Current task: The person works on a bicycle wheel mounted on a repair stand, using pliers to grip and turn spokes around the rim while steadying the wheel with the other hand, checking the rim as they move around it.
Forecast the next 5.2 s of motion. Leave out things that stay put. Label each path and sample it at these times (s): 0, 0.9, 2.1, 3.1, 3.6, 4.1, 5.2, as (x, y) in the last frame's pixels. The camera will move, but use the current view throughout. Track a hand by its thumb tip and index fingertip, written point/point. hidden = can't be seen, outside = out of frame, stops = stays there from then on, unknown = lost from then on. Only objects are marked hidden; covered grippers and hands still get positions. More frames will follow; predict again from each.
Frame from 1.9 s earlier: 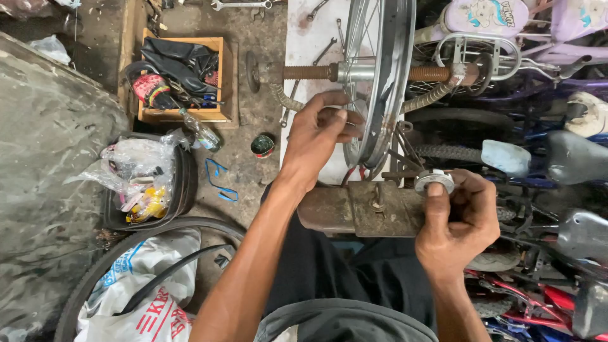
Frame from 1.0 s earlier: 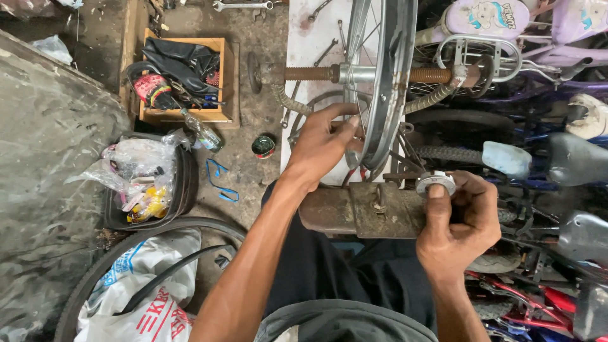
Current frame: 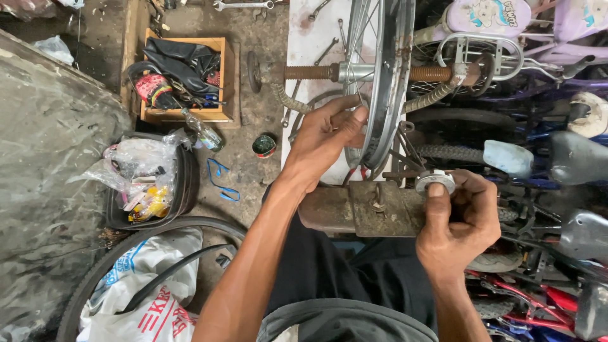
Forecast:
spoked metal bicycle wheel: (379, 74) (380, 71) (390, 46) (394, 32) (397, 43) (392, 49) (392, 52)
red-handled pliers: (357, 174) hidden hidden hidden hidden hidden (595, 203)
round silver spoke wrench: (435, 182) (433, 181) (466, 167) stops
left hand: (362, 113)/(362, 102) (362, 120)/(362, 101) (382, 156)/(364, 114) (385, 144)/(373, 112) (389, 153)/(377, 119) (396, 160)/(377, 125) (420, 109)/(383, 58)
right hand: (439, 184)/(447, 181) (437, 184)/(446, 182) (470, 189)/(465, 174) (395, 263)/(395, 253) unknown

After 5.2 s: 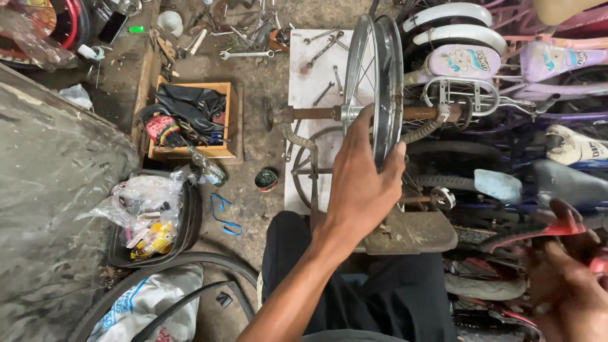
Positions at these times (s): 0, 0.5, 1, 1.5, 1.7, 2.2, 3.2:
red-handled pliers: (556, 228) (568, 190) (485, 181) (489, 174) (505, 173) (483, 162) (499, 146)
left hand: (400, 152)/(368, 111) (403, 141)/(381, 110) (400, 147)/(378, 109) (389, 153)/(383, 104) (388, 153)/(381, 106) (393, 153)/(384, 105) (388, 162)/(381, 104)
right hand: (553, 257)/(566, 230) (565, 211)/(546, 206) (481, 194)/(489, 146) (487, 189)/(489, 142) (490, 199)/(494, 172) (488, 173)/(489, 133) (503, 167)/(500, 126)

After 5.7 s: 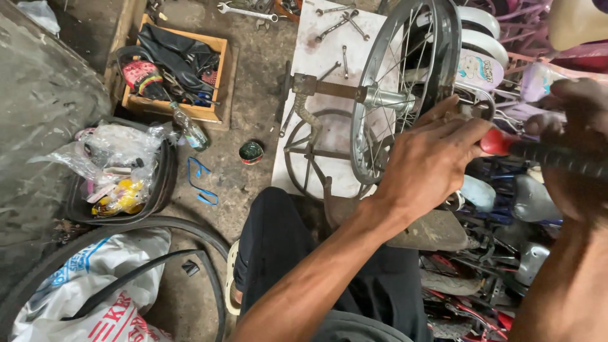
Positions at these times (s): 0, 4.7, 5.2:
spoked metal bicycle wheel: (407, 93) (428, 92) (438, 112)
left hand: (471, 139)/(486, 128) (440, 37)/(429, 56) outside

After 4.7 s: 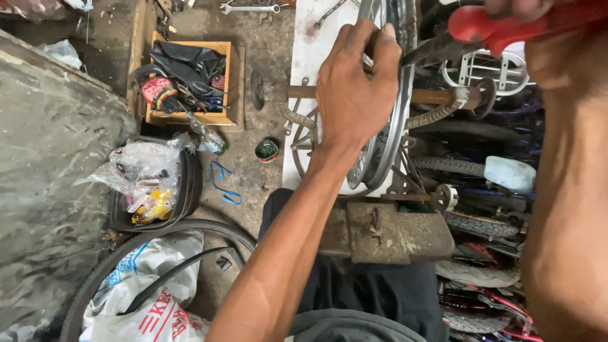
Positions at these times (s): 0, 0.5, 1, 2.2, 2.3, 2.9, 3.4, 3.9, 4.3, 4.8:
spoked metal bicycle wheel: (385, 100) (394, 125) (386, 120) (375, 109) (379, 109) (385, 99) (379, 102) (379, 105) (373, 105) (371, 103)
red-handled pliers: hidden hidden hidden hidden (522, 227) (479, 240) (575, 283) (509, 213) (502, 180) (494, 167)
left hand: (387, 35)/(383, 56) outside outside (386, 117)/(393, 110) (392, 98)/(399, 94) (409, 106)/(377, 65) (408, 133)/(386, 60) (409, 135)/(395, 59) (415, 141)/(396, 59) (417, 143)/(400, 59)

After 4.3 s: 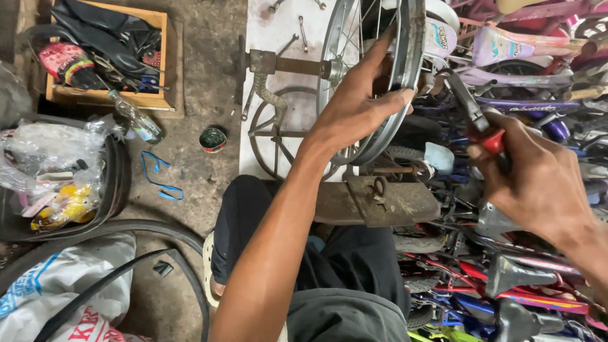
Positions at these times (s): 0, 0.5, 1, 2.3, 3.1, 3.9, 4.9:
spoked metal bicycle wheel: (372, 70) (368, 69) (368, 65) (354, 65) (355, 66) (378, 72) (400, 66)
red-handled pliers: (485, 131) (480, 120) (483, 112) (495, 108) (498, 118) (483, 149) (490, 148)
left hand: (413, 101)/(393, 27) (413, 105)/(398, 27) (415, 104)/(396, 27) (429, 109)/(386, 17) (427, 111)/(395, 21) (420, 102)/(398, 33) (424, 83)/(395, 32)
right hand: (477, 152)/(490, 115) (480, 136)/(470, 100) (488, 126)/(470, 93) (481, 125)/(494, 119) (508, 147)/(517, 139) (470, 171)/(449, 170) (474, 152)/(452, 150)

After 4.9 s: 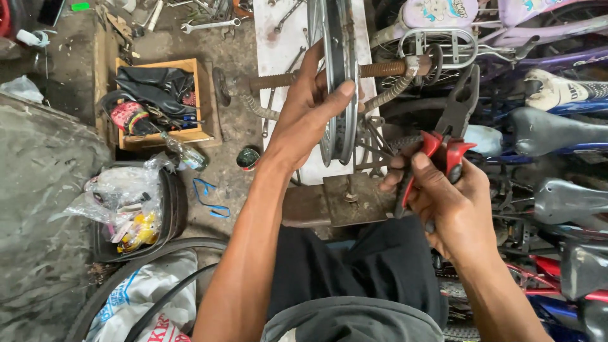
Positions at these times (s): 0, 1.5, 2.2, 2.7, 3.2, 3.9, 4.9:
spoked metal bicycle wheel: (334, 72) (340, 62) (342, 67) (340, 66) (337, 60) (336, 65) (324, 84)
red-handled pliers: (445, 144) (378, 145) (365, 148) (365, 156) (379, 167) (454, 141) (430, 84)
left hand: (354, 86)/(329, 37) outside outside outside (336, 25)/outside (335, 20)/outside outside/(338, 10)
right hand: (421, 152)/(407, 151) (385, 151)/(350, 152) (369, 149)/(337, 149) (372, 168)/(344, 156) (393, 180)/(360, 174) (424, 172)/(425, 136) (419, 106)/(413, 68)

